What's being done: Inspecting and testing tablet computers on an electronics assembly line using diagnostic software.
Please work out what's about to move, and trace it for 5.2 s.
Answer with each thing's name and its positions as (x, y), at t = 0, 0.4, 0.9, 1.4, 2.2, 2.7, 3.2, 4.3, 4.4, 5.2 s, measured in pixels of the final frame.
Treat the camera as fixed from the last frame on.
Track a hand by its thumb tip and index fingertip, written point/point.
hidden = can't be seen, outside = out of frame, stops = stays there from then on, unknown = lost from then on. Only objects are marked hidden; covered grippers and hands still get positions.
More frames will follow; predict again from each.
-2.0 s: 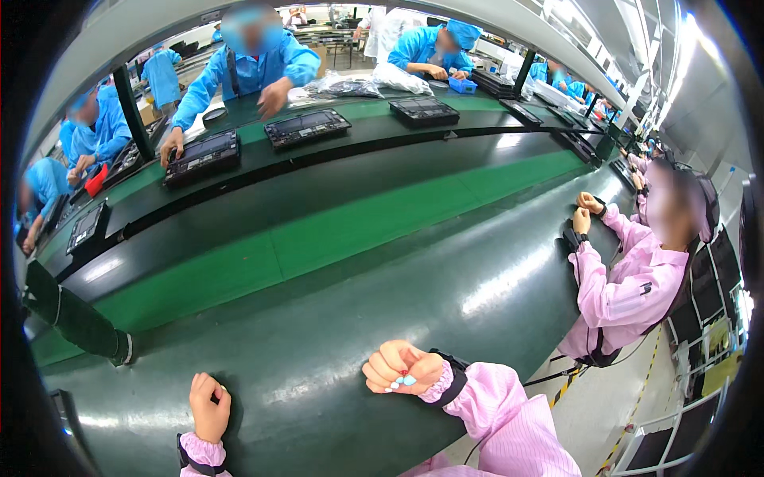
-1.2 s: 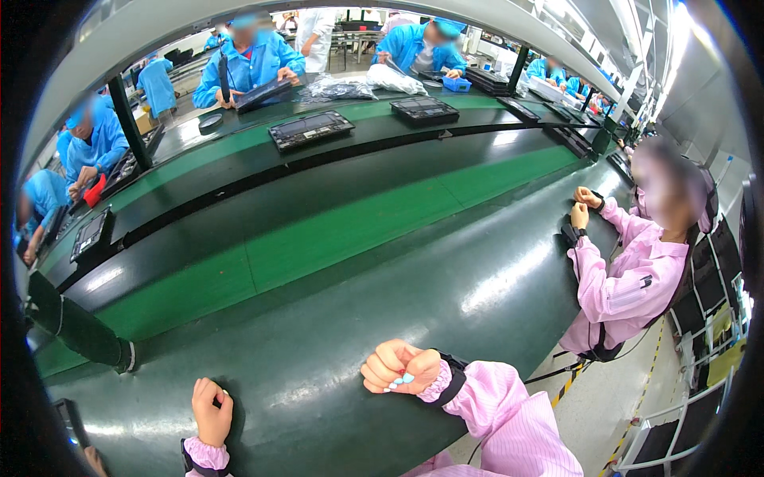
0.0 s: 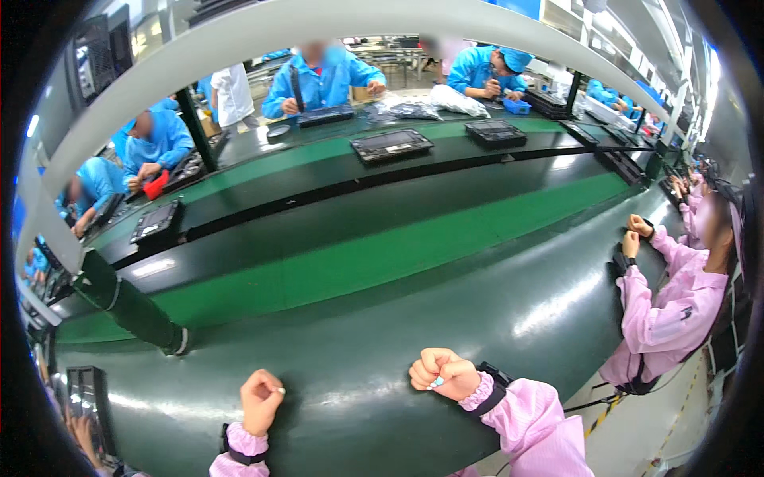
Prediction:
left hand: (281, 390)/(273, 391) (304, 412)/(298, 407) (288, 420)/(290, 419) (300, 405)/(300, 409) (309, 412)/(309, 417) (311, 411)/(310, 414) (308, 415)/(306, 415) (327, 354)/(324, 351) (331, 350)/(328, 347) (335, 351)/(331, 349)
right hand: (442, 382)/(444, 372) (411, 392)/(420, 383) (393, 441)/(401, 432) outside outside outside outside (362, 322)/(361, 325) stops

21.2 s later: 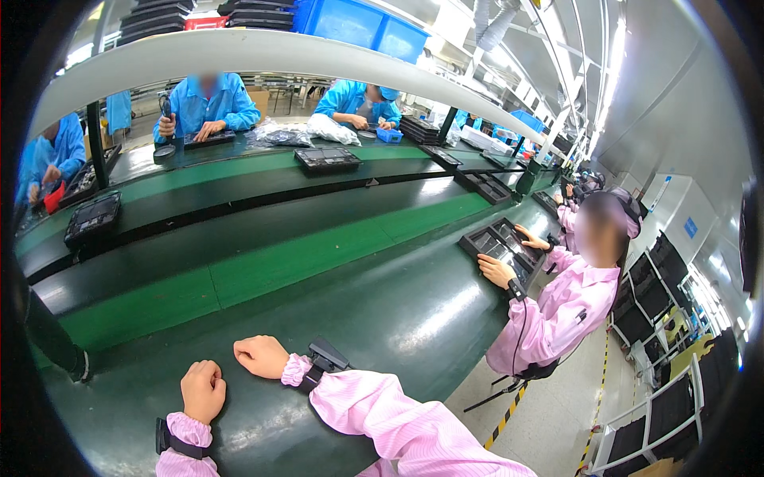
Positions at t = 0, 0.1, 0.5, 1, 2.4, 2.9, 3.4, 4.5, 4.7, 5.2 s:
right hand: (239, 355)/(241, 356) (238, 356)/(241, 356) (244, 353)/(245, 355) (246, 352)/(246, 354) (247, 352)/(246, 355) (248, 352)/(248, 353) (249, 351)/(248, 353) (251, 351)/(250, 343) (254, 350)/(253, 342) (403, 323)/(406, 322)

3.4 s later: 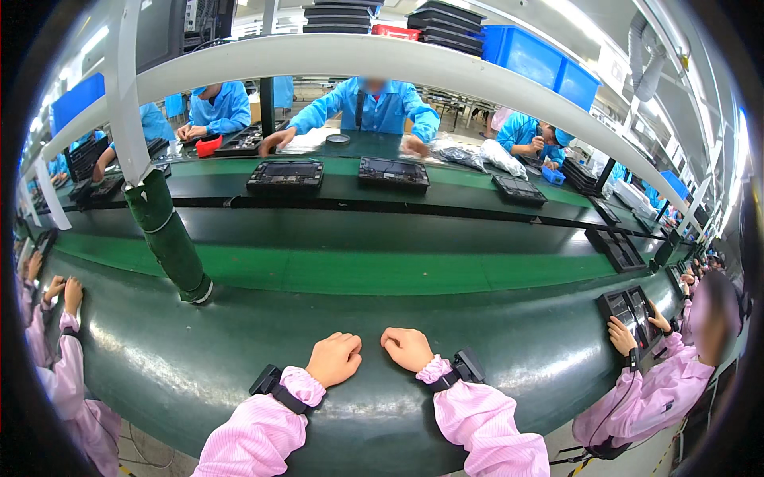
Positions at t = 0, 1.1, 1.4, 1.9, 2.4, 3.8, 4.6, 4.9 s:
black tray holding two tablets: (630, 321) (630, 321) (630, 321) (630, 321) (564, 351) (388, 405) stops
left hand: (355, 356)/(353, 352) (357, 353)/(354, 348) (364, 350)/(359, 346) (363, 354)/(359, 354) (365, 353)/(360, 352) (293, 441)/(285, 408) (302, 442)/(290, 407) (321, 448)/(318, 418)
right hand: (386, 340)/(384, 341) (387, 341)/(390, 334) (391, 341)/(394, 333) (529, 361)/(532, 360) (527, 376)/(538, 371) (455, 424)/(455, 409) (443, 426)/(444, 414) (483, 413)/(487, 401)

